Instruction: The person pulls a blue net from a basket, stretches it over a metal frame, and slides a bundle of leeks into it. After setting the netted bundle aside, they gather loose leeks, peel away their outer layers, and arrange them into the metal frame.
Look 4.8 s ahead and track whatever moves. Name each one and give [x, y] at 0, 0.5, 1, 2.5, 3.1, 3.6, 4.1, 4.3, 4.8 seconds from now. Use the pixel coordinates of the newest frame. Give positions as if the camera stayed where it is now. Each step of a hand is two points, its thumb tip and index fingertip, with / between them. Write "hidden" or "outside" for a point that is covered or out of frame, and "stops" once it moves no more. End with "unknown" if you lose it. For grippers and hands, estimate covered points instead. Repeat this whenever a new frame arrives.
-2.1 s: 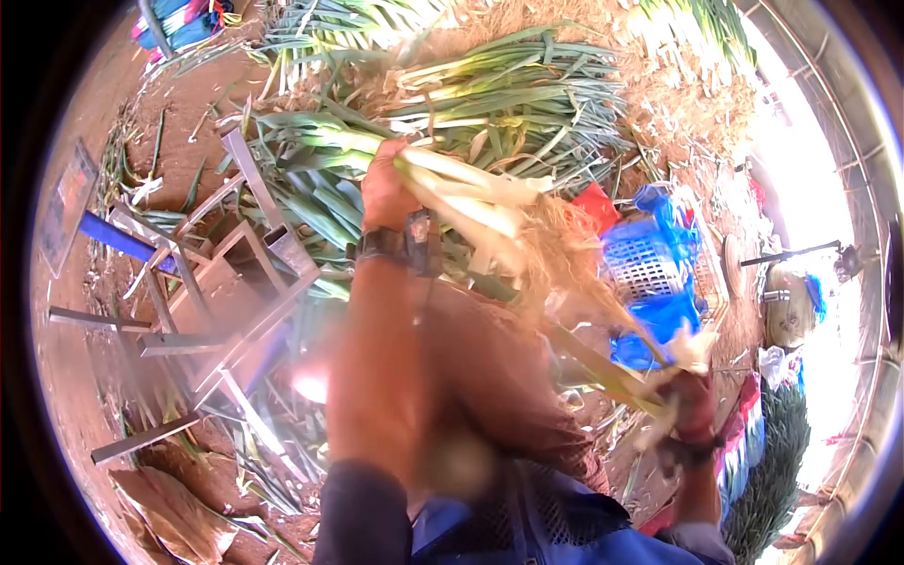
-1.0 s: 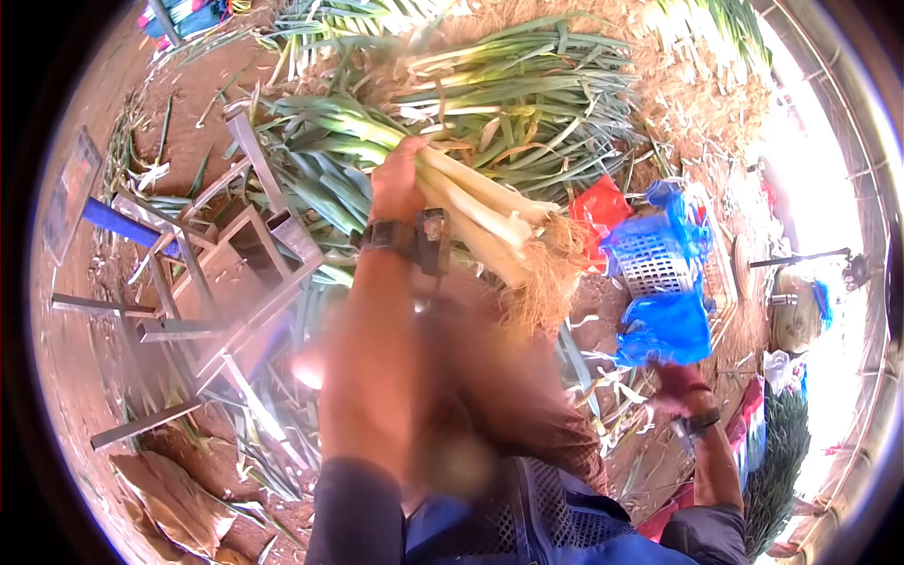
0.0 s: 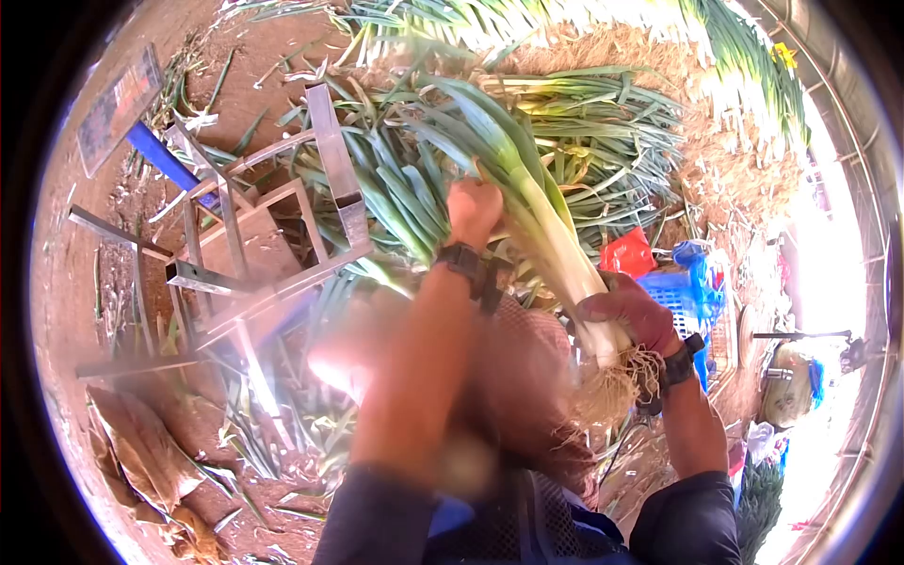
bunch of leeks: [540, 219] [532, 216] [492, 234] [471, 327] [412, 354] [401, 367] [409, 358] [408, 382] [402, 358]
long green leek leaf: hidden hidden hidden [317, 410] [257, 490] [240, 543] [302, 535] [312, 549] outside
dry brown leek leaf: hidden [290, 297] [201, 487] hidden hidden hidden hidden hidden hidden
left hand: [502, 174]/[507, 180] [353, 378]/[355, 379] [238, 494]/[226, 482] [145, 477]/[137, 462] unknown
right hand: [584, 301]/[579, 299] [567, 294]/[567, 250] [536, 316]/[532, 266] [518, 399]/[479, 395] [457, 433]/[440, 406] [405, 413]/[390, 405] [419, 426]/[407, 402] [439, 436]/[430, 403] [439, 442]/[421, 404]

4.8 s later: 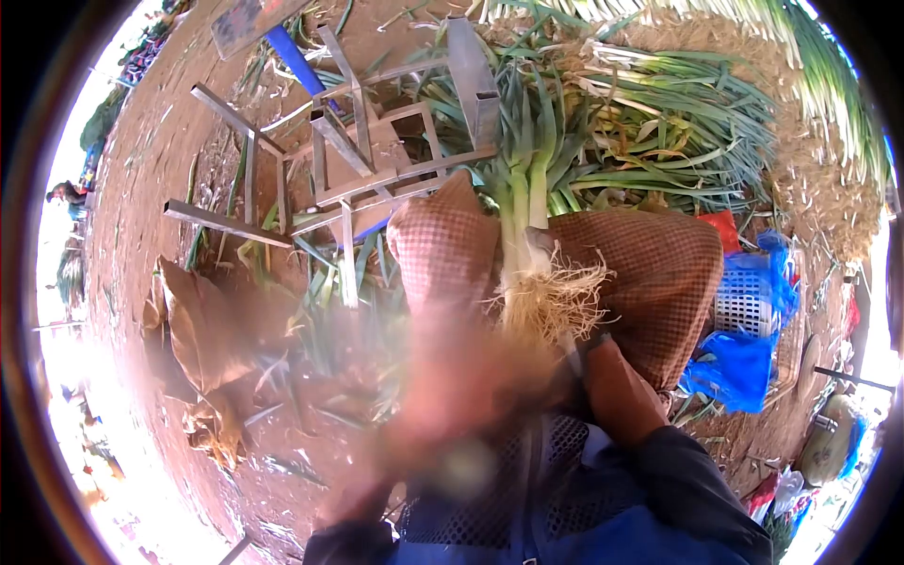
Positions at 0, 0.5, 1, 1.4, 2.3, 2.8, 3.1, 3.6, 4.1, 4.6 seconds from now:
bunch of leeks: [525, 191] [551, 191] [579, 218] [596, 214] [659, 235] outside [231, 62] [321, 113] [327, 116] [325, 121]
long green leek leaf: [374, 426] [389, 468] hidden hidden hidden hidden hidden hidden hidden hidden
left hand: [499, 357]/[497, 352] [359, 440]/[357, 429] [522, 182]/[506, 181] [527, 153]/[521, 161] [608, 129]/[646, 148] outside [183, 91]/[203, 61] [313, 126]/[316, 126] [336, 89]/[334, 93] [260, 131]/[252, 147]
right hand: [540, 280]/[530, 244] [558, 248]/[548, 224] [627, 306]/[613, 280] [637, 317]/[631, 304] [695, 405]/[691, 347] [671, 171]/[658, 44] [390, 42]/[360, 16] [416, 95]/[407, 74] [399, 110]/[386, 84] [401, 109]/[391, 86]

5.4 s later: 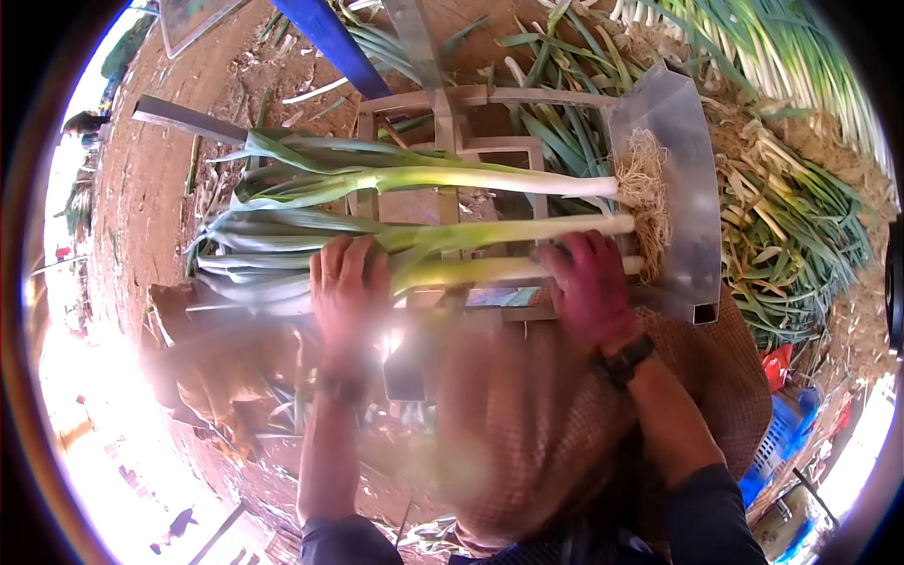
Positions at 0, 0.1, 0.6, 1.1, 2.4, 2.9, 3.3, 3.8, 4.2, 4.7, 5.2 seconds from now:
bunch of leeks: [424, 226] [427, 228] [436, 220] [452, 219] [481, 249] stops
bunch of leeks: hidden hidden hidden hidden hidden hidden hidden [819, 237] [819, 237] [815, 246] [822, 321]
left hand: [375, 251]/[367, 231] [375, 243]/[367, 219] [384, 230]/[376, 207] [391, 233]/[383, 209] [383, 220]/[372, 185] [755, 466]/[724, 442] [773, 377]/[778, 364] [789, 238]/[785, 227] [758, 179]/[761, 162] [765, 237]/[756, 218] [770, 343]/[761, 328]
right hand: [556, 268]/[543, 248] [552, 269]/[544, 251] [548, 210]/[540, 188] [546, 228]/[546, 207] [692, 431]/[680, 408] [757, 304]/[748, 305] [765, 228]/[760, 225] [789, 264]/[787, 260] [788, 289]/[786, 290] [793, 284]/[783, 277] [780, 337]/[771, 334]

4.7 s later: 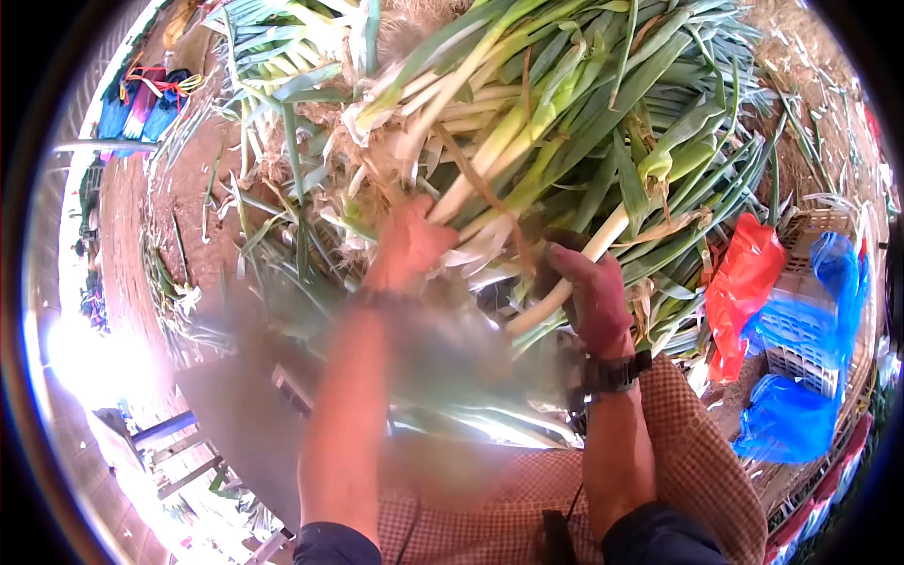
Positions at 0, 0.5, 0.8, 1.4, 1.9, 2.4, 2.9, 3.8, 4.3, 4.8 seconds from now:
bunch of leeks: [516, 141] [588, 362] [549, 543] outside outside outside outside outside outside outside
left hand: [458, 233]/[439, 214] [528, 440]/[527, 400] [493, 511]/[497, 475] outside outside outside/[509, 559] outside outside outside outside
right hand: [564, 246]/[547, 245] [583, 386]/[578, 373] [633, 513]/[617, 502] outside outside outside outside unknown

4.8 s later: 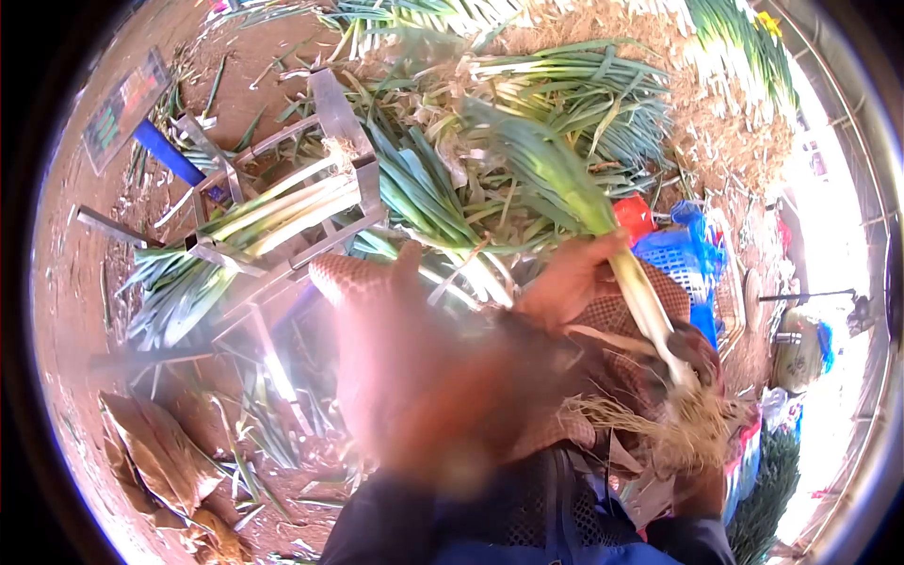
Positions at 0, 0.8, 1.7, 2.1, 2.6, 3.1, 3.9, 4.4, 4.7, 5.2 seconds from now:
bunch of leeks: [607, 233] [241, 128] [218, 184] [224, 196] [222, 198] [222, 198] [215, 194] [239, 191] stops
right hand: [669, 345]/[661, 327] [515, 274]/[512, 194] [289, 131]/[289, 118] [291, 122]/[296, 115] [303, 123]/[309, 122] [270, 58]/[278, 52] [296, 144]/[296, 142] [326, 65]/[325, 65] [492, 211]/[495, 210] [490, 239]/[495, 234]

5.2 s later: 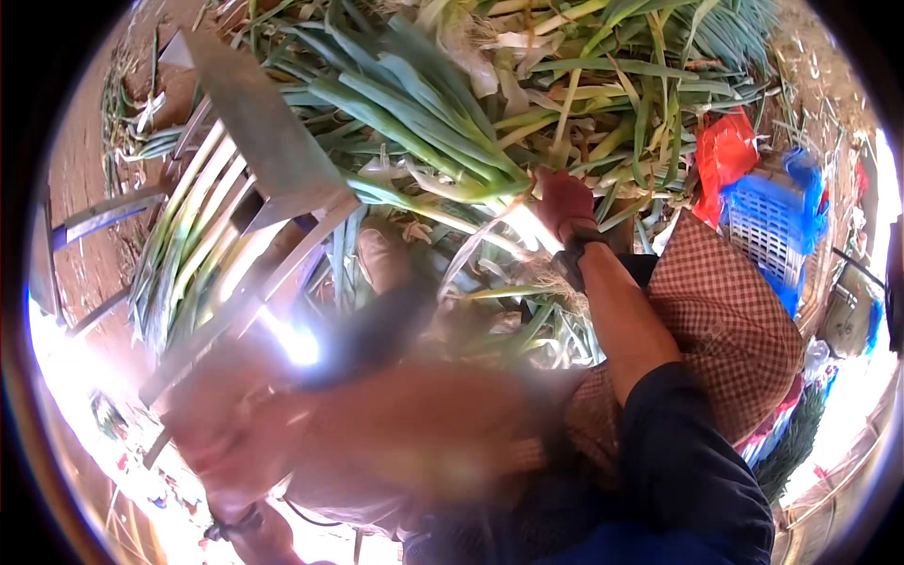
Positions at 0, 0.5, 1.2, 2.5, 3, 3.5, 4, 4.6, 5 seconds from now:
bunch of leeks: [452, 148] [452, 148] [464, 182] [452, 255] hidden [138, 333] [165, 296] [172, 297] [178, 291]
left hand: [286, 402]/[280, 364] [480, 214]/[483, 218] [490, 215]/[489, 215] [438, 210]/[488, 194] unknown
right hand: [541, 184]/[547, 173] [487, 291]/[494, 285] [529, 245]/[543, 231] [569, 427]/[566, 363] outside [165, 292]/[152, 257] [229, 269]/[210, 260] [236, 229]/[222, 229] [206, 235]/[197, 225]

